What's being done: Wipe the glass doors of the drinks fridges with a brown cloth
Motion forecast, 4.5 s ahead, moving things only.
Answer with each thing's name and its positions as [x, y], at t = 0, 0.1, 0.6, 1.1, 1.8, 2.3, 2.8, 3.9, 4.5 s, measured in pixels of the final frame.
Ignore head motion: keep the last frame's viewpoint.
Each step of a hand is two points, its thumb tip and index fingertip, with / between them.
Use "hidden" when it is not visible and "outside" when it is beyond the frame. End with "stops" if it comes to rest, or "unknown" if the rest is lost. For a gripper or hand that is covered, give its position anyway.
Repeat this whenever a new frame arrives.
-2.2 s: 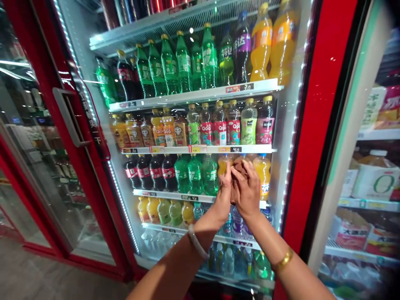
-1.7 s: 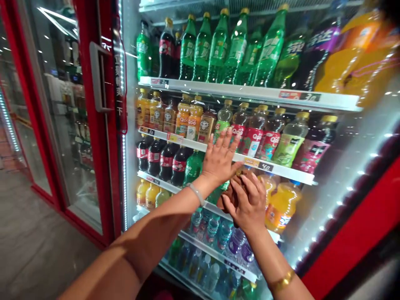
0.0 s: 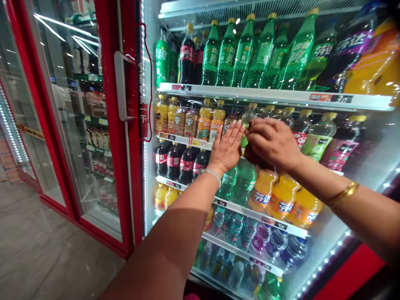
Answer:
brown cloth: [254, 150] [253, 133] [252, 137] [260, 145] [251, 156] [251, 155] [254, 149] [245, 192] [252, 199]
left hand: [238, 144]/[244, 126] [238, 145]/[243, 128] [238, 145]/[243, 125] [239, 143]/[244, 125] [239, 144]/[242, 124] [236, 143]/[243, 124] [236, 143]/[245, 123] [230, 182]/[232, 167] [230, 181]/[231, 167]
right hand: [250, 140]/[246, 136] [251, 124]/[248, 118] [252, 132]/[248, 127] [257, 142]/[256, 125] [244, 172]/[245, 157] [246, 171]/[242, 162] [249, 167]/[244, 160] [249, 206]/[241, 201] [251, 210]/[244, 204]

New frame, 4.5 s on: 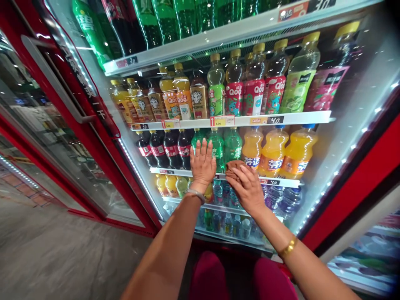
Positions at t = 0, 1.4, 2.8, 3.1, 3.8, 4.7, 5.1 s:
brown cloth: [234, 168] [231, 165] [258, 171] [294, 163] [266, 167] [300, 186] [294, 200]
left hand: [212, 156]/[210, 142] [210, 157]/[209, 141] [246, 173]/[251, 162] [247, 173]/[252, 161] [248, 176]/[248, 162] [251, 192]/[249, 179] [253, 196]/[254, 185]
right hand: [234, 179]/[226, 175] [241, 178]/[230, 166] [268, 185]/[259, 175] [289, 179]/[289, 164] [272, 184]/[261, 172] [293, 198]/[297, 183] [291, 209]/[289, 197]

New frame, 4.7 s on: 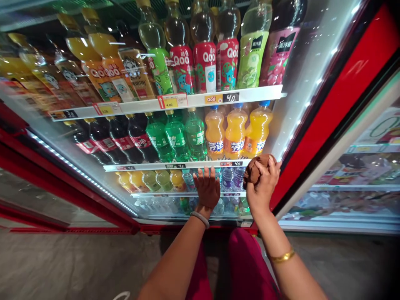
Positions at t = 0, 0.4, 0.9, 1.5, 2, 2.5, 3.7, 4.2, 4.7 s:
brown cloth: [256, 167] [252, 181] [245, 186] [219, 175] [206, 177] [194, 182] [221, 180] [243, 178] [263, 176]
left hand: [215, 179]/[213, 167] [217, 183]/[216, 173] [214, 185]/[214, 174] [195, 186]/[191, 176] [175, 185]/[168, 176] [172, 188]/[167, 177] [217, 193]/[212, 183] [236, 190]/[232, 176] [249, 189]/[248, 173]
right hand: [250, 179]/[253, 166] [250, 189]/[247, 179] [243, 191]/[241, 181] [216, 185]/[212, 175] [202, 186]/[197, 178] [192, 191]/[185, 183] [222, 191]/[216, 184] [245, 188]/[238, 181] [263, 187]/[258, 178]

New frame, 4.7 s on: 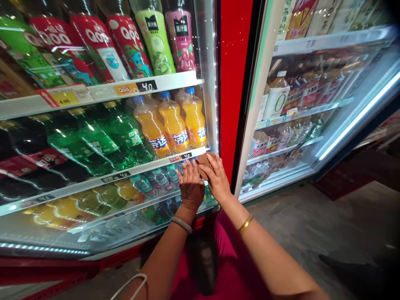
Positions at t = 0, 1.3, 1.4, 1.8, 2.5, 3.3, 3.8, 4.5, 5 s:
brown cloth: [204, 163] [235, 101] [240, 78] [263, 37] hidden hidden hidden hidden hidden
left hand: [198, 178]/[194, 163] [226, 133]/[234, 100] [228, 120]/[238, 79] [254, 85]/[260, 37] unknown
right hand: [206, 172]/[199, 165] [232, 124]/[234, 101] [235, 111]/[240, 82] [256, 80]/[262, 41] unknown

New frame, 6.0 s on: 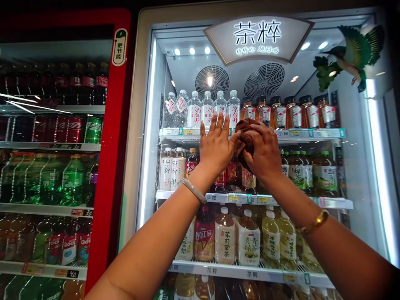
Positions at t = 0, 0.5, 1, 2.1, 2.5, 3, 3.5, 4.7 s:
brown cloth: [245, 136] [255, 136] [252, 137] [274, 125] [277, 115] [290, 121] [290, 128] [297, 128]
left hand: [236, 133]/[227, 117] [233, 141]/[232, 121] [233, 141]/[234, 121] [254, 133]/[253, 114] [255, 134]/[259, 114] [264, 130]/[259, 111] [270, 134]/[272, 114] [273, 134]/[278, 114]
right hand: [243, 146]/[242, 135] [248, 146]/[250, 135] [248, 148]/[249, 137] [270, 138]/[271, 127] [272, 127]/[273, 116] [284, 132]/[285, 120] [285, 134]/[287, 125] [290, 133]/[293, 124]

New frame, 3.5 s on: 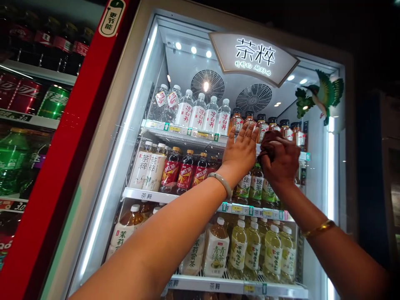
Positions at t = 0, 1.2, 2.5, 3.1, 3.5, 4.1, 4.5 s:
brown cloth: [269, 144] [275, 145] [287, 146] [294, 141] [293, 142] [301, 149] [307, 154]
left hand: [252, 146]/[257, 128] [254, 147]/[262, 130] [273, 154]/[277, 137] [274, 155]/[281, 138] [280, 154]/[282, 139] [281, 158]/[284, 140] [284, 159]/[288, 141]
right hand: [265, 149]/[268, 141] [269, 149]/[272, 141] [283, 156]/[285, 146] [291, 151]/[293, 141] [291, 150]/[293, 141] unknown

